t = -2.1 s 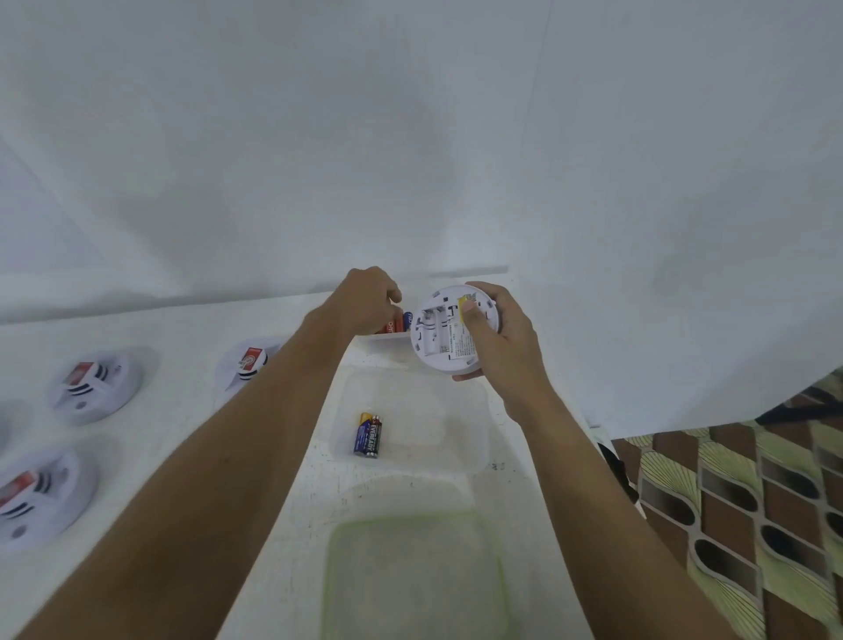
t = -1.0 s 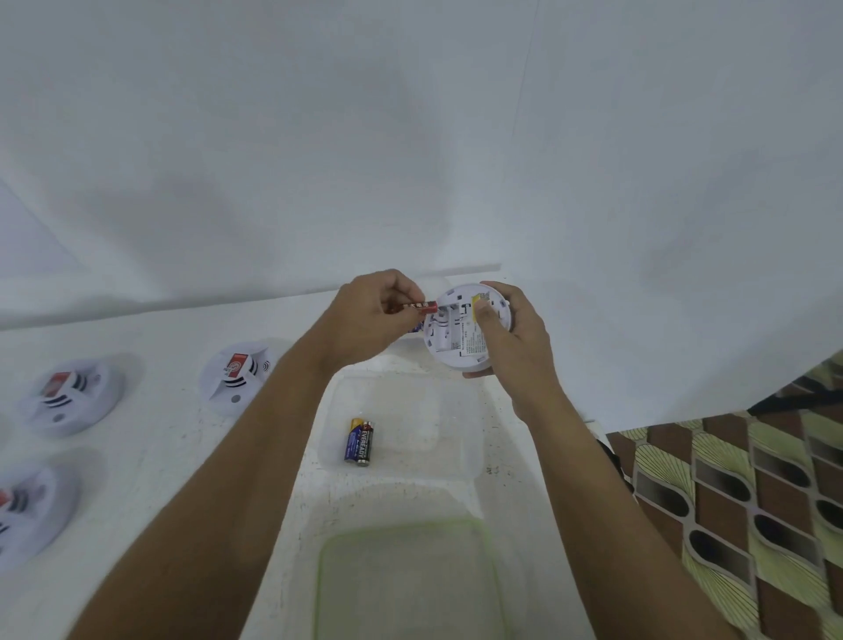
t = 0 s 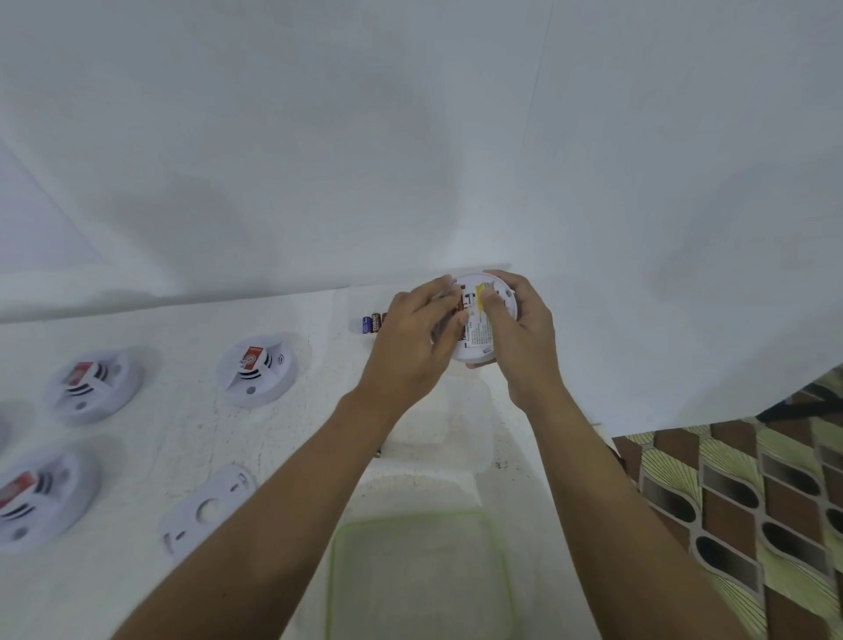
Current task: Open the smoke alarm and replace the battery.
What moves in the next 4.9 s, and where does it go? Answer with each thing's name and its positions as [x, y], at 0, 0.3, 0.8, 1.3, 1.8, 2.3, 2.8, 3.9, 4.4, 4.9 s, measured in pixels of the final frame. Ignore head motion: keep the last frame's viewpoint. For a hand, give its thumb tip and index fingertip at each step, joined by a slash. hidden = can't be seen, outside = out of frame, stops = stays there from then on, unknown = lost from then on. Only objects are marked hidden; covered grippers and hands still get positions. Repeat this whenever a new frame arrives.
round white smoke alarm: [477, 317] [477, 319] [483, 311] [480, 314] [476, 321] [469, 326] [402, 364] [225, 448] [247, 441] [237, 459]
white mounting plate: [207, 512] [207, 512] [207, 512] [207, 512] [207, 512] [207, 512] [207, 512] [207, 512] [204, 516] [153, 476]
red AA battery: [456, 311] [461, 317] [470, 309] [468, 314] [463, 321] [452, 325] [385, 365] [208, 454] [230, 443] hidden
red AA battery: hidden hidden hidden [402, 313] [418, 290] [438, 329] [370, 369] [192, 460] [214, 449] hidden
left hand: [461, 313]/[459, 291] [453, 321]/[459, 302] [404, 272]/[414, 267] [402, 324]/[402, 320] [444, 292]/[440, 293] [447, 341]/[439, 319] [377, 380]/[370, 350] [142, 477]/[149, 445] [225, 534]/[198, 509] [172, 510]/[179, 418]
right hand: [490, 289]/[481, 276] [489, 293]/[481, 282] [498, 284]/[492, 272] [498, 288]/[492, 279] [491, 295]/[486, 285] [484, 294]/[471, 285] [413, 329]/[399, 315] [235, 518]/[229, 401] [247, 516]/[257, 392] [243, 532]/[227, 408]

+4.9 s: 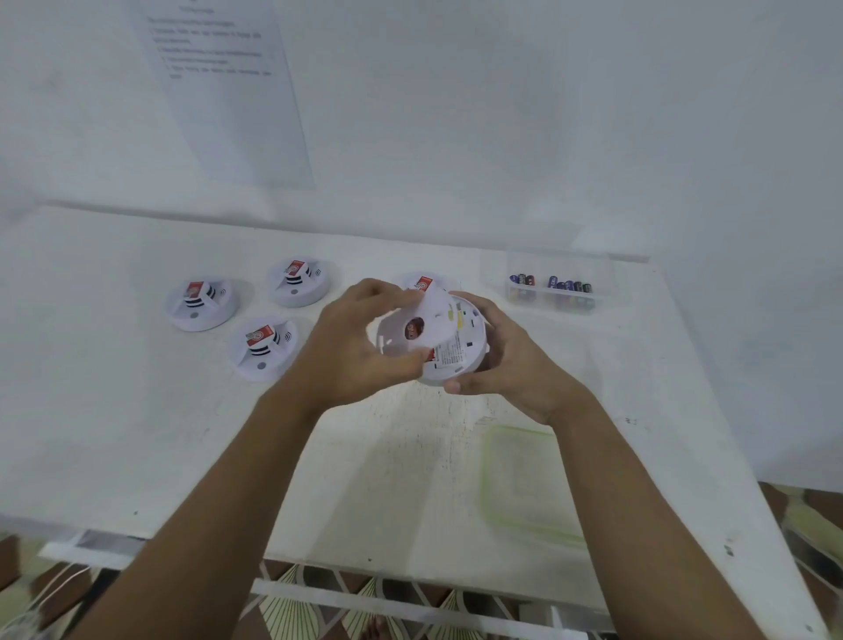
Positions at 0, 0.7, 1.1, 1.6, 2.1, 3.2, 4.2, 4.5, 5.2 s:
round white smoke alarm: [448, 340] [447, 346] [445, 349] [446, 332] [416, 329] [421, 347] [419, 350] [413, 340] [381, 354]
white mounting plate: [415, 327] [434, 337] [438, 342] [444, 319] hidden hidden hidden hidden hidden
left hand: [424, 353]/[421, 298] [451, 357]/[440, 304] [439, 360]/[445, 305] [393, 364]/[424, 304] [393, 332]/[390, 298] [422, 374]/[404, 312] [419, 380]/[408, 321] [400, 364]/[393, 306] [370, 378]/[361, 324]
right hand: [447, 393]/[443, 303] [447, 392]/[443, 303] [455, 397]/[441, 307] [457, 369]/[442, 297] [456, 320]/[440, 305] [455, 344]/[461, 323] [450, 347]/[455, 327] [445, 335]/[447, 315] [409, 359]/[416, 326]

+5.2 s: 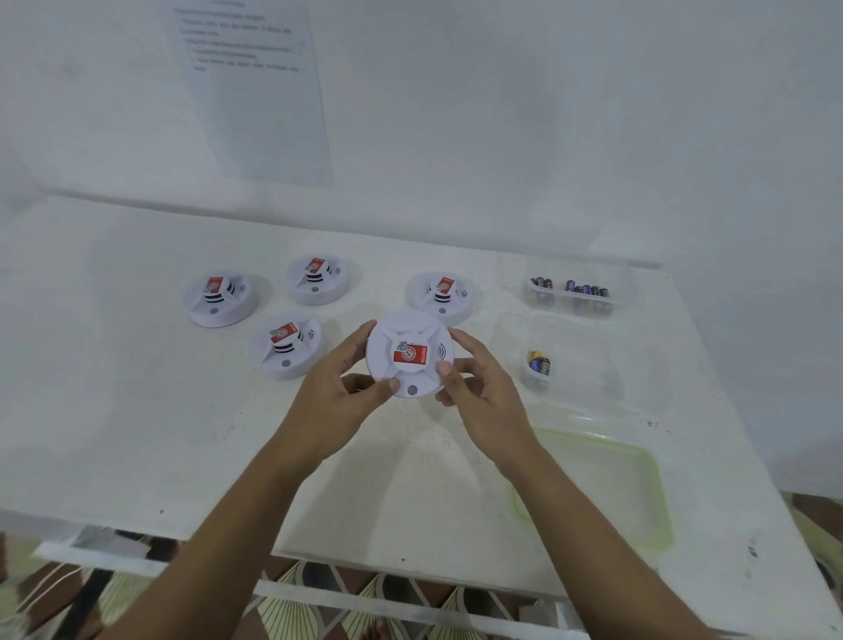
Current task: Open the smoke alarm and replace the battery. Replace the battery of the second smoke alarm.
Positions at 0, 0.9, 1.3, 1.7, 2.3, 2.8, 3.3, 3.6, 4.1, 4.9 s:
round white smoke alarm: [411, 354] [376, 350] [386, 345] [402, 333] [411, 323] [414, 346] [414, 375] stops
left hand: [402, 378]/[392, 323] [363, 376]/[341, 330] [376, 372]/[349, 325] [387, 357]/[367, 314] [382, 326]/[377, 311] [381, 340]/[378, 335] [385, 361]/[388, 357] [386, 363]/[385, 365] [388, 316]/[385, 297] [389, 318]/[383, 301]
right hand: [440, 359]/[444, 326] [406, 357]/[417, 326] [420, 348]/[423, 318] [440, 340]/[440, 310] [451, 326]/[446, 299] [452, 340]/[443, 325] [444, 369]/[437, 364] [445, 371]/[440, 379] [433, 310]/[442, 279] [423, 318]/[449, 271]

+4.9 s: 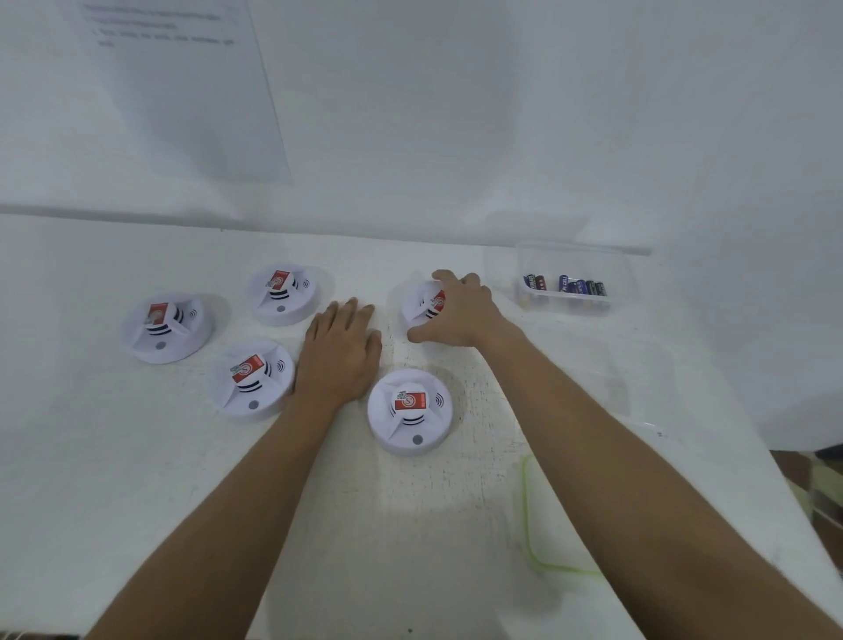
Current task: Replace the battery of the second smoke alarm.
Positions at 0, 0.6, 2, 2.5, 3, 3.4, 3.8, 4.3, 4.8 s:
round white smoke alarm: [432, 305] [431, 311] [477, 432] [553, 474] [565, 479] [547, 468] [494, 435] [446, 414] [428, 390]
white mounting plate: hidden [428, 296] [468, 427] [526, 472] [414, 498] [432, 506] stops
black AA battery: hidden hidden hidden hidden [621, 523] [602, 513] [531, 478] [446, 445] [417, 417]
red-orange AA battery: hidden hidden hidden hidden [617, 504] [597, 498] [515, 472] [423, 438] [406, 417]
left hand: [371, 336]/[362, 313] [356, 310]/[378, 312] [473, 496]/[452, 424] [558, 550]/[513, 476] [432, 553]/[392, 513] [455, 520]/[459, 488] [478, 480]/[484, 435] [422, 390]/[413, 386] [400, 379]/[412, 381]
right hand: [411, 334]/[434, 275] [423, 336]/[438, 296] [499, 515]/[462, 405] [591, 571]/[550, 450] [587, 583]/[581, 450] [548, 570]/[572, 450] [532, 456]/[535, 414] [472, 401]/[463, 372] [448, 355]/[436, 341]

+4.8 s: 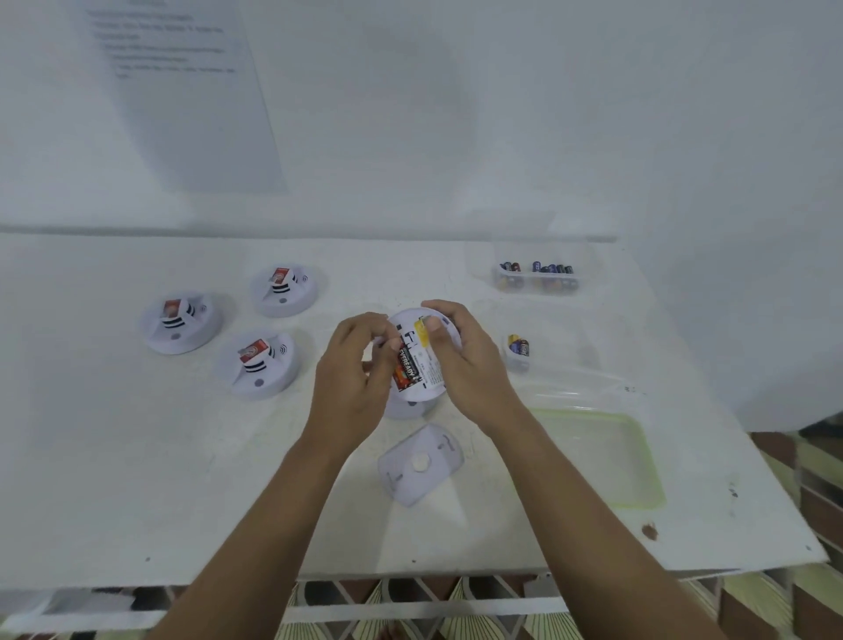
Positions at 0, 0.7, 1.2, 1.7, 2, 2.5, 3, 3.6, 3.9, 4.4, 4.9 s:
round white smoke alarm: [418, 354] [479, 321] [605, 300] [631, 301] [630, 297] [613, 299] [608, 300] [601, 304] [603, 306] [629, 299] [620, 290]
black AA battery: [408, 363] [461, 322] [499, 345] [528, 362] stops
red-orange AA battery: [399, 371] [460, 344] [580, 304] [607, 304] [605, 301] [589, 313] [587, 316] [584, 314] [581, 327] [555, 326] [540, 362]
left hand: [392, 339]/[402, 338] [469, 310]/[452, 310] [550, 304]/[545, 297] [547, 338]/[542, 324] [599, 297]/[606, 278] [591, 320]/[596, 314] [592, 320]/[588, 329] [590, 317]/[595, 319] [596, 336]/[593, 327] [565, 306]/[559, 311] [564, 339]/[540, 333]
right hand: [432, 315]/[422, 307] [495, 287]/[485, 278] [632, 272]/[622, 264] [643, 277]/[644, 266] [646, 269]/[639, 257] [621, 273]/[616, 260] [613, 278]/[605, 263] [605, 280]/[598, 265] [608, 282]/[600, 268] [645, 273]/[642, 260] [635, 265]/[632, 252]

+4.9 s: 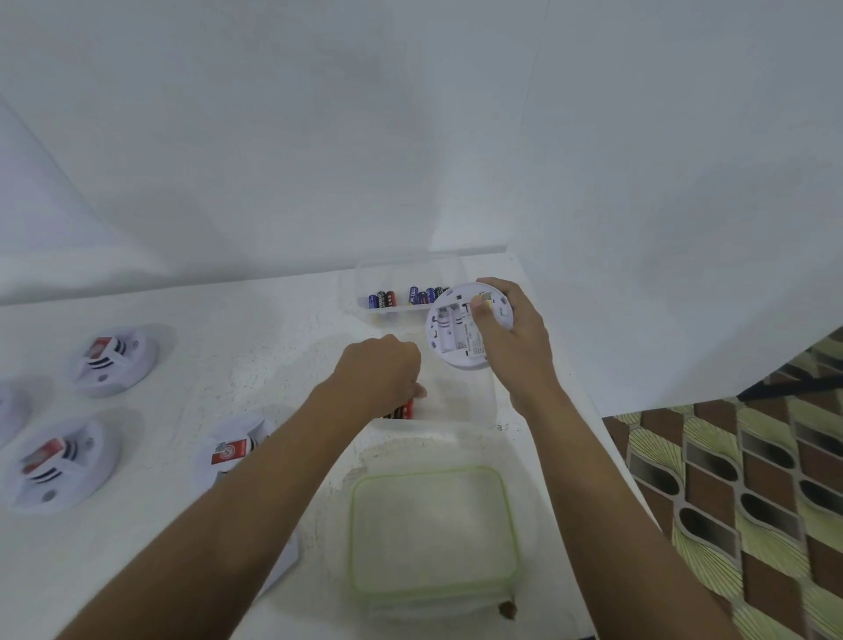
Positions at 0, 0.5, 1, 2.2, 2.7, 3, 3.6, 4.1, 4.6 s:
round white smoke alarm: [469, 325] [477, 291] [479, 278] [482, 296] [485, 298] [490, 292] [486, 297] [481, 299] [447, 309]
blue and yellow AA battery: hidden hidden hidden [468, 299] [473, 302] [479, 293] [475, 297] [470, 299] [432, 310]
blue AA battery: hidden hidden hidden hidden hidden hidden [420, 280] [436, 290] [418, 317]
left hand: [427, 381]/[405, 375] [419, 279]/[415, 272] [423, 301]/[417, 295] [461, 283]/[464, 278] [469, 286]/[473, 287] [423, 266]/[425, 269] [431, 296]/[424, 285] [436, 296]/[450, 281] [425, 336]/[430, 315]
right hand: [480, 295]/[476, 281] [490, 265]/[487, 253] [493, 254]/[490, 241] [499, 268]/[491, 257] [501, 273]/[495, 261] [505, 270]/[505, 257] [501, 275]/[500, 263] [495, 276]/[494, 263] [458, 281]/[455, 268]

